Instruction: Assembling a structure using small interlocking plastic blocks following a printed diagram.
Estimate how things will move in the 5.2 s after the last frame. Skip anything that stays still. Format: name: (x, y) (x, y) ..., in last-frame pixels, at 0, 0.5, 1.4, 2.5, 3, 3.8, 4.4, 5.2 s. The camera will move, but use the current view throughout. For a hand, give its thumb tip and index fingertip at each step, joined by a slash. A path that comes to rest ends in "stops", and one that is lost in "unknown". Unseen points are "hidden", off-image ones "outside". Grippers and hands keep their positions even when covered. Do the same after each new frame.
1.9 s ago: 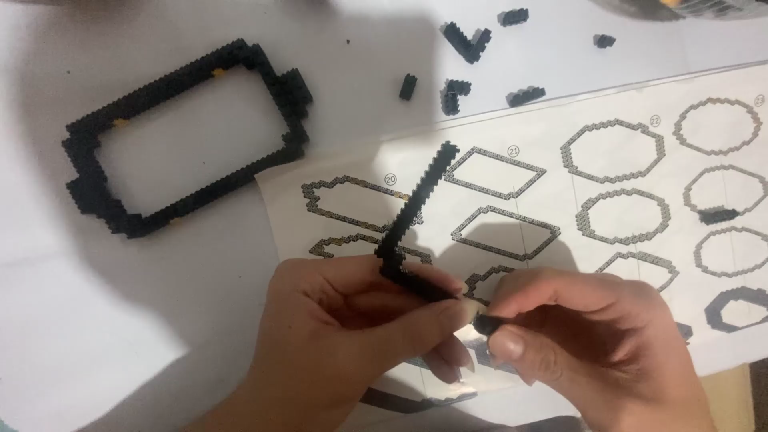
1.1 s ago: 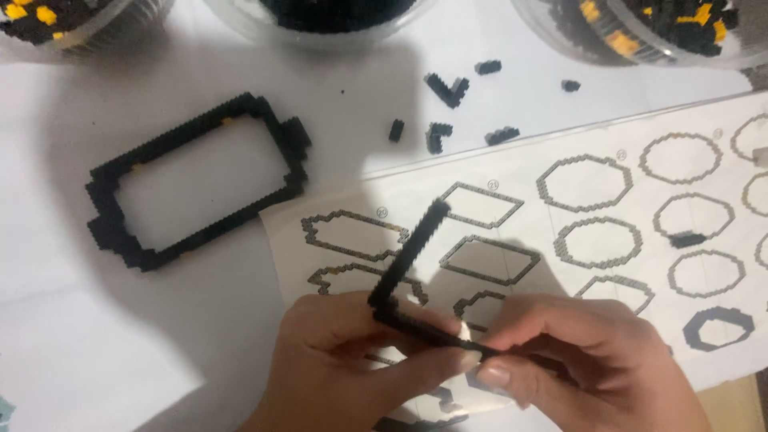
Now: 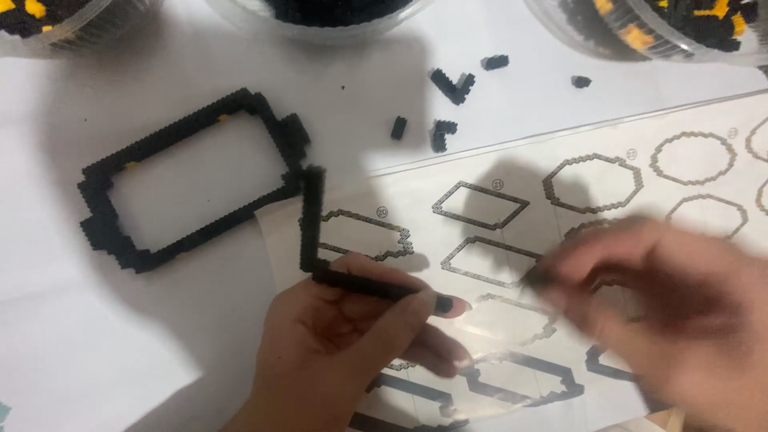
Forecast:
L-shaped black block assembly: (317, 271) (324, 278) (319, 290) (339, 276) (337, 280) (336, 278) (338, 281) (340, 287)
short black block strip: (536, 278) (470, 317) (499, 340) (472, 328) (465, 325) (470, 327) (469, 326) (458, 319)
left hand: (424, 307)/(425, 301) (435, 311)/(441, 306) (436, 314)/(450, 304) (442, 321)/(450, 306) (441, 318)/(451, 309) stops
right hand: (546, 306)/(552, 281) (469, 336)/(491, 330) (481, 354)/(489, 320) (464, 343)/(479, 333) (461, 335)/(470, 332) (460, 340)/(477, 331) (460, 334)/(473, 329) (464, 327)/(476, 345)

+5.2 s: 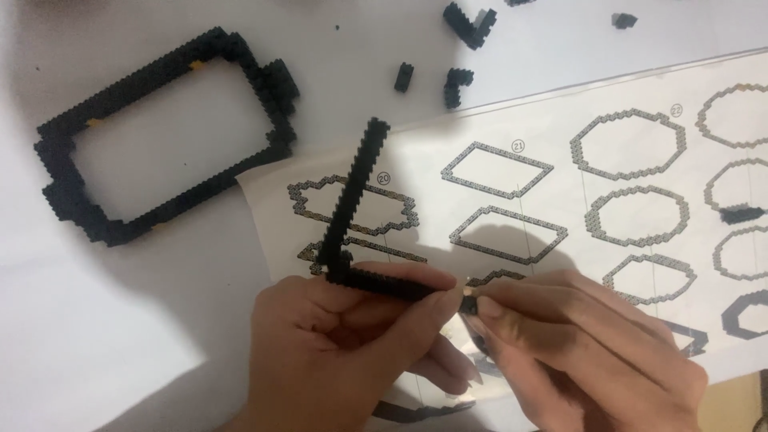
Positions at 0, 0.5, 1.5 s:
L-shaped black block assembly: (334, 269) (350, 292) (289, 251)
short black block strip: (469, 305) (501, 329) hidden
wide black block: (740, 215) (740, 215) (714, 223)
left hand: (450, 302)/(460, 300) (475, 335)/(473, 320) (423, 271)/(448, 253)
right hand: (477, 316)/(491, 337) (522, 324)/(528, 299) (688, 246)/(699, 218)

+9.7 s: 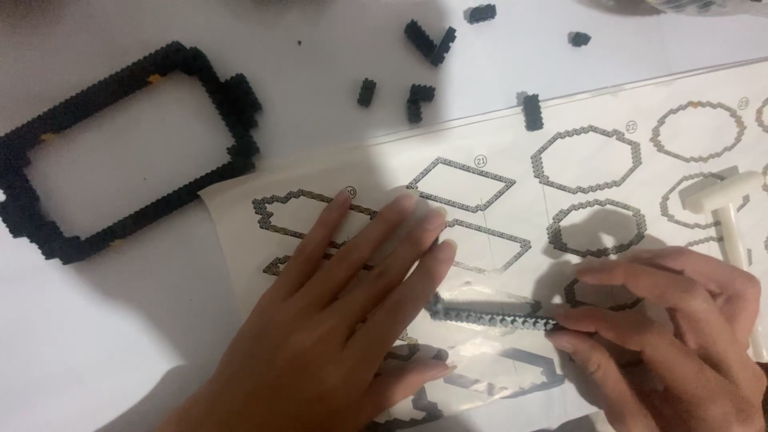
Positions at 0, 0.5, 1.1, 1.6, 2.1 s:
L-shaped black block assembly: (442, 311) (435, 288) (439, 331) (435, 309) (436, 318)
left hand: (461, 365)/(447, 252) (455, 408)/(448, 376) (443, 396)/(457, 387) (459, 425)/(466, 383) outside/(465, 391)
right hand: (545, 331)/(566, 308) (550, 321)/(568, 337) (566, 314)/(604, 316) (498, 328)/(546, 312) (477, 298)/(479, 311)

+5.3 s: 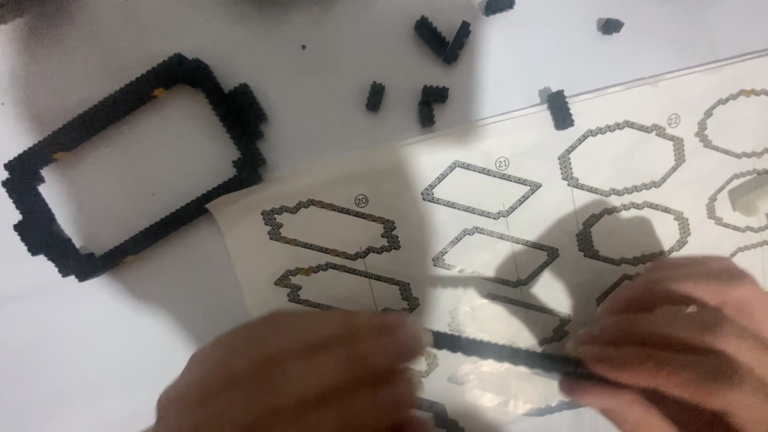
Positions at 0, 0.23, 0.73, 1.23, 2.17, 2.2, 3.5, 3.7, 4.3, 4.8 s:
L-shaped black block assembly: (437, 341) (375, 380) (276, 413) (225, 420) (191, 405) (199, 403) (256, 375) (269, 346) (386, 249) (458, 308)
small black brick: (499, 5) (499, 5) (499, 5) (499, 5) hidden hidden hidden hidden (528, 340) (623, 362)
right hand: (559, 381)/(575, 351) outside/(568, 408) outside (541, 378)/(565, 353) unknown

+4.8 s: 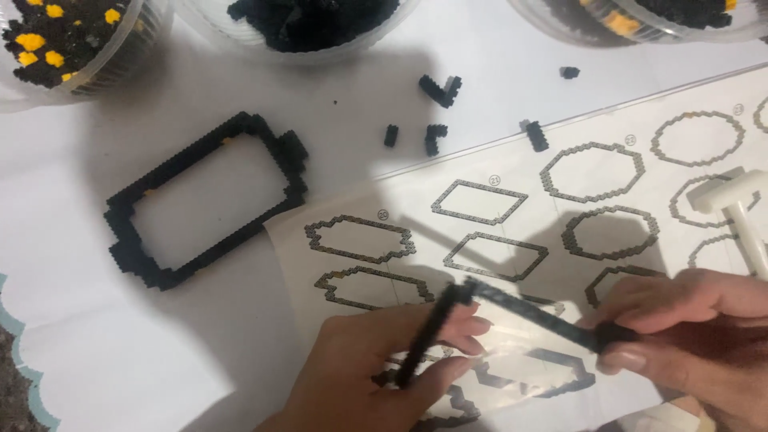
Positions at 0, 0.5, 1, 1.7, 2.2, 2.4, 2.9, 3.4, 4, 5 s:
L-shaped black block assembly: (464, 287) (485, 310) (433, 303) (435, 260) (416, 264) (412, 258) (436, 294) (344, 308) (336, 306) (333, 299)
small black brick: (612, 335) (641, 347) (602, 325) (583, 294) (611, 274) (616, 280) hidden hidden (511, 361) (487, 350)
left hand: (468, 359)/(472, 332) (463, 345)/(468, 305) (462, 342)/(472, 323) (456, 338)/(467, 326) (425, 297)/(456, 316) (422, 293)/(454, 314) (449, 347)/(439, 250) (476, 345)/(504, 338) (524, 280)/(544, 278) (484, 317)/(493, 311)
right hand: (619, 365)/(637, 339) (643, 378)/(657, 351) (599, 353)/(612, 323) (577, 318)/(592, 290) (620, 282)/(616, 270) (611, 304)/(608, 285) outside (625, 318)/(531, 342) (624, 273)/(561, 303) (514, 328)/(492, 329)

